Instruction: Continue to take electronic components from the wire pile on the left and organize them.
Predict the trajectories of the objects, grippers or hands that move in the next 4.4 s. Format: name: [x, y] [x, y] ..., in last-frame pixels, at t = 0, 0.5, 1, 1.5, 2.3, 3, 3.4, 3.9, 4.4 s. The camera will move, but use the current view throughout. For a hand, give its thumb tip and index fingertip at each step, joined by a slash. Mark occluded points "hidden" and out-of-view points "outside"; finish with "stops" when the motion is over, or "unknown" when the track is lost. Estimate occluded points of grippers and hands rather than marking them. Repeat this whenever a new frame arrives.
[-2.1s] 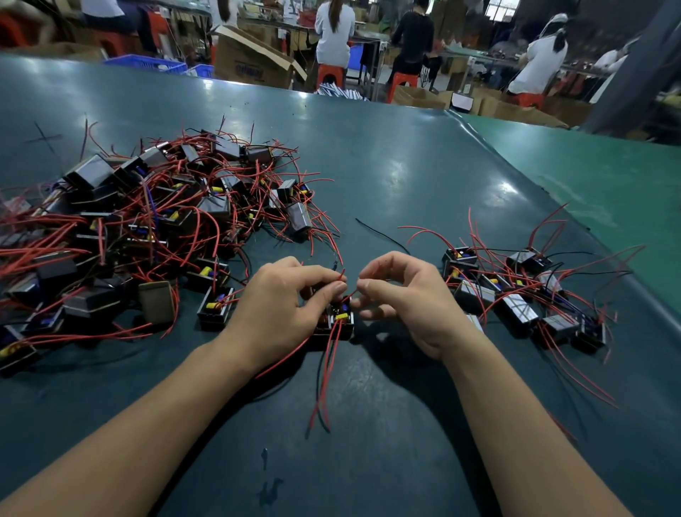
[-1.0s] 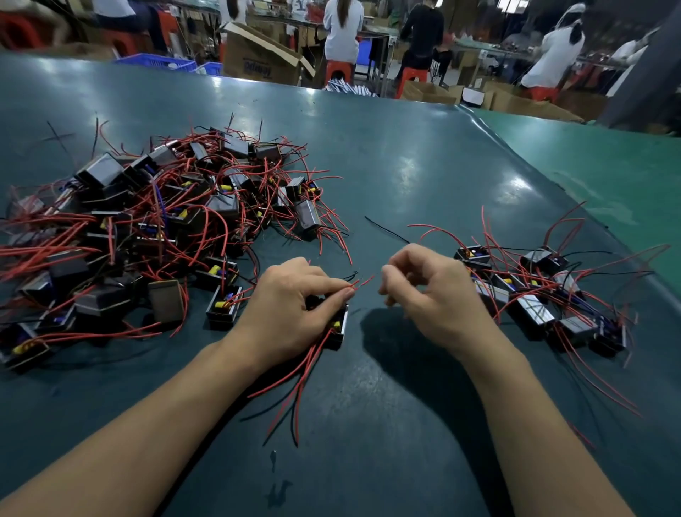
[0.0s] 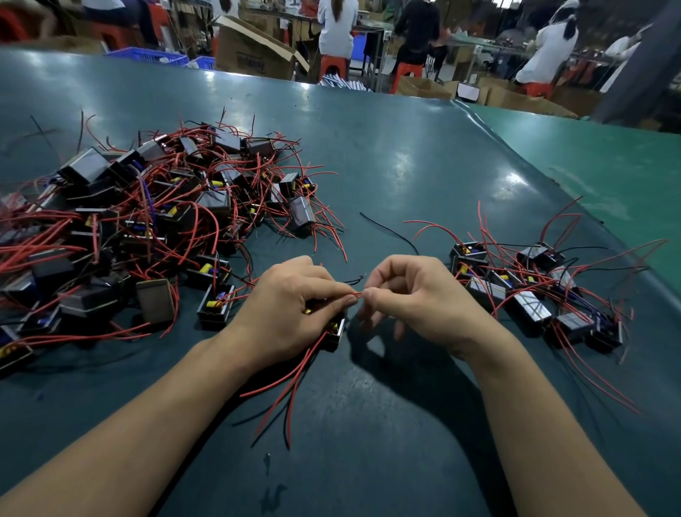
left hand: [354, 297]/[358, 294] [359, 296]/[360, 295] [334, 282]/[336, 284] [346, 288]/[351, 285] [349, 277]/[353, 278] [353, 294]/[355, 300] [350, 290]/[345, 298] [340, 283]/[343, 289] [338, 270]/[340, 279]
right hand: [362, 294]/[370, 295] [372, 290]/[384, 292] [438, 244]/[439, 249] [373, 273]/[375, 269] [363, 278]/[357, 273] [365, 280]/[366, 286] [353, 272]/[365, 293] [356, 263]/[359, 269] [354, 271]/[356, 281]

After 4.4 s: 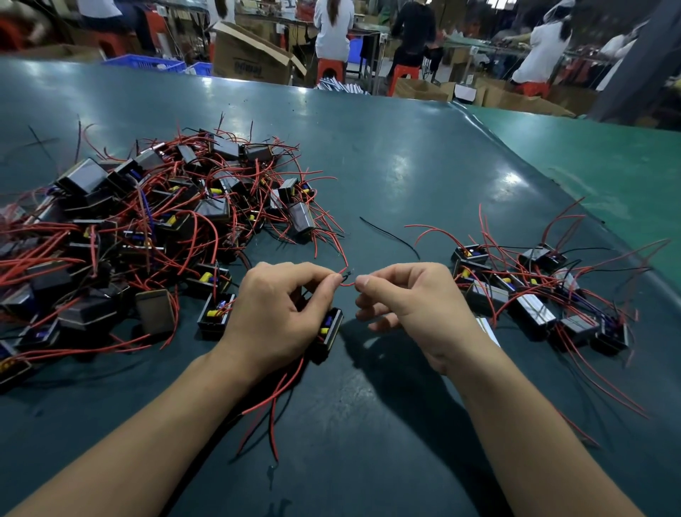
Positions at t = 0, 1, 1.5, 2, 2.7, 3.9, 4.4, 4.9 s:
black electronic component pair with red wires: [326, 330] [325, 338] [325, 338] [320, 332] [318, 339] [321, 330] [332, 329] [340, 313]
left hand: [339, 277]/[342, 285] [348, 295]/[342, 300] [344, 294]/[342, 297] [339, 284]/[335, 292] [341, 297]/[336, 303] [338, 286]/[333, 291] [354, 286]/[355, 284] [283, 228]/[283, 233]
right hand: [356, 277]/[358, 288] [356, 281]/[368, 302] [361, 288]/[357, 282] [349, 277]/[363, 305] [353, 292]/[357, 297] [349, 268]/[354, 296] [364, 288]/[389, 293] [301, 285]/[306, 298]

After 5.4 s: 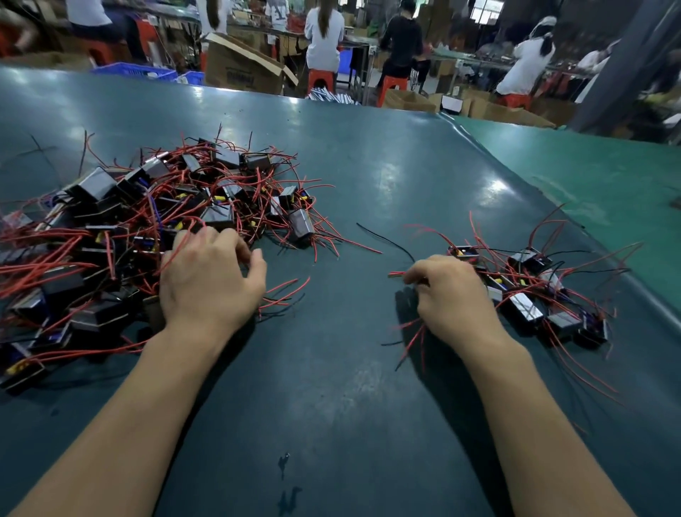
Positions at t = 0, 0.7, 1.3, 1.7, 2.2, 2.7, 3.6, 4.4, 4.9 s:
black electronic component pair with red wires: [403, 299] [455, 290] stops
black box component with red wires: hidden hidden [286, 337] [320, 326] [336, 325] [332, 331] [338, 316] [321, 308] [305, 295]
black box component with red wires: hidden hidden hidden [260, 291] [278, 310] [299, 332] [308, 325] hidden hidden
left hand: [258, 248]/[244, 258] [297, 306]/[252, 264] [273, 271]/[265, 268] [279, 291]/[286, 271] [317, 254]/[300, 271] [323, 274]/[326, 282] [336, 272]/[339, 275] [344, 276]/[345, 261] [335, 274]/[338, 257]
right hand: [427, 290]/[405, 277] [338, 294]/[333, 291] [262, 354]/[274, 310] [348, 309]/[342, 302] [350, 270]/[357, 282] [339, 285]/[342, 297] [349, 268]/[355, 269] [359, 261]/[358, 267] [352, 261]/[346, 269]

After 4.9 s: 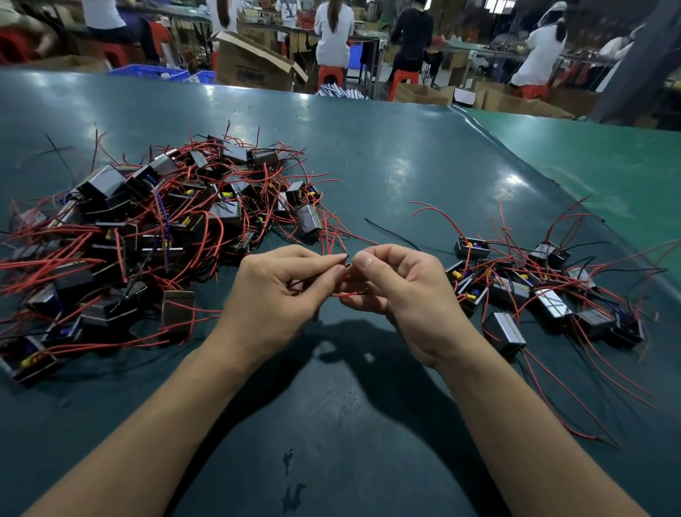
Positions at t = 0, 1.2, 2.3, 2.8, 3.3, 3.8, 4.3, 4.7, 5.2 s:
left hand: [340, 269]/[342, 252] [332, 273]/[338, 265] [341, 289]/[347, 284] [339, 280]/[343, 273] [340, 282]/[348, 278] [345, 291]/[348, 289] [343, 291]/[348, 281] [339, 281]/[345, 279] [336, 281]/[339, 274]
right hand: [357, 256]/[351, 264] [342, 266]/[344, 268] [352, 278]/[357, 284] [357, 272]/[361, 276] [356, 280]/[358, 283] [355, 286]/[367, 311] [359, 280]/[356, 286] [346, 275]/[350, 297] [366, 271]/[363, 251]

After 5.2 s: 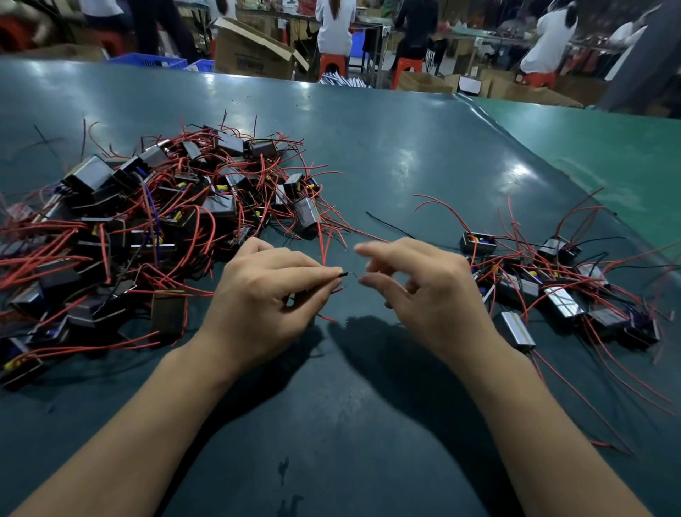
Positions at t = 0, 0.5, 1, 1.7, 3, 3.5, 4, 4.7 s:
black box component with red wires: hidden hidden [329, 305] [325, 329] [320, 315] hidden hidden hidden
left hand: [334, 280]/[337, 272] [341, 285]/[346, 276] [327, 263]/[335, 261] [341, 291]/[345, 290] [344, 279]/[355, 280] [359, 291]/[363, 284] [344, 292]/[337, 320] [338, 298]/[331, 326]
right hand: [366, 269]/[363, 248] [358, 263]/[362, 299] [344, 312]/[348, 304] [367, 311]/[361, 310] [366, 271]/[364, 271] [368, 267]/[369, 266] [349, 288]/[346, 280] [343, 296]/[339, 288]

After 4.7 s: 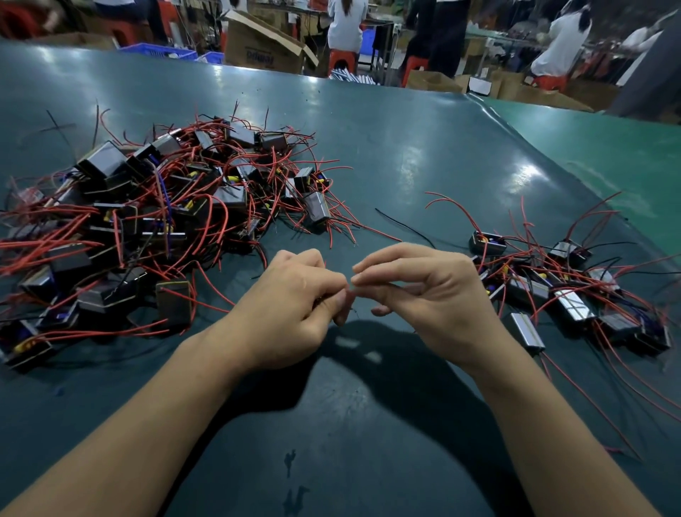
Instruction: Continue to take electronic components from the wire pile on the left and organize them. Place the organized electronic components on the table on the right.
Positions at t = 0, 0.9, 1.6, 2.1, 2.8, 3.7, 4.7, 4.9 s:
left hand: [351, 292]/[343, 320] [352, 291]/[341, 319] [348, 273]/[342, 307] [353, 293]/[346, 307] [355, 277]/[345, 284] [355, 289]/[348, 290] [317, 235]/[326, 214] [293, 237]/[295, 224]
right hand: [357, 291]/[353, 282] [363, 291]/[353, 277] [357, 278]/[348, 263] [365, 276]/[362, 276] [357, 265]/[368, 289] [361, 279]/[370, 304] [482, 201]/[494, 189] [340, 295]/[352, 274]

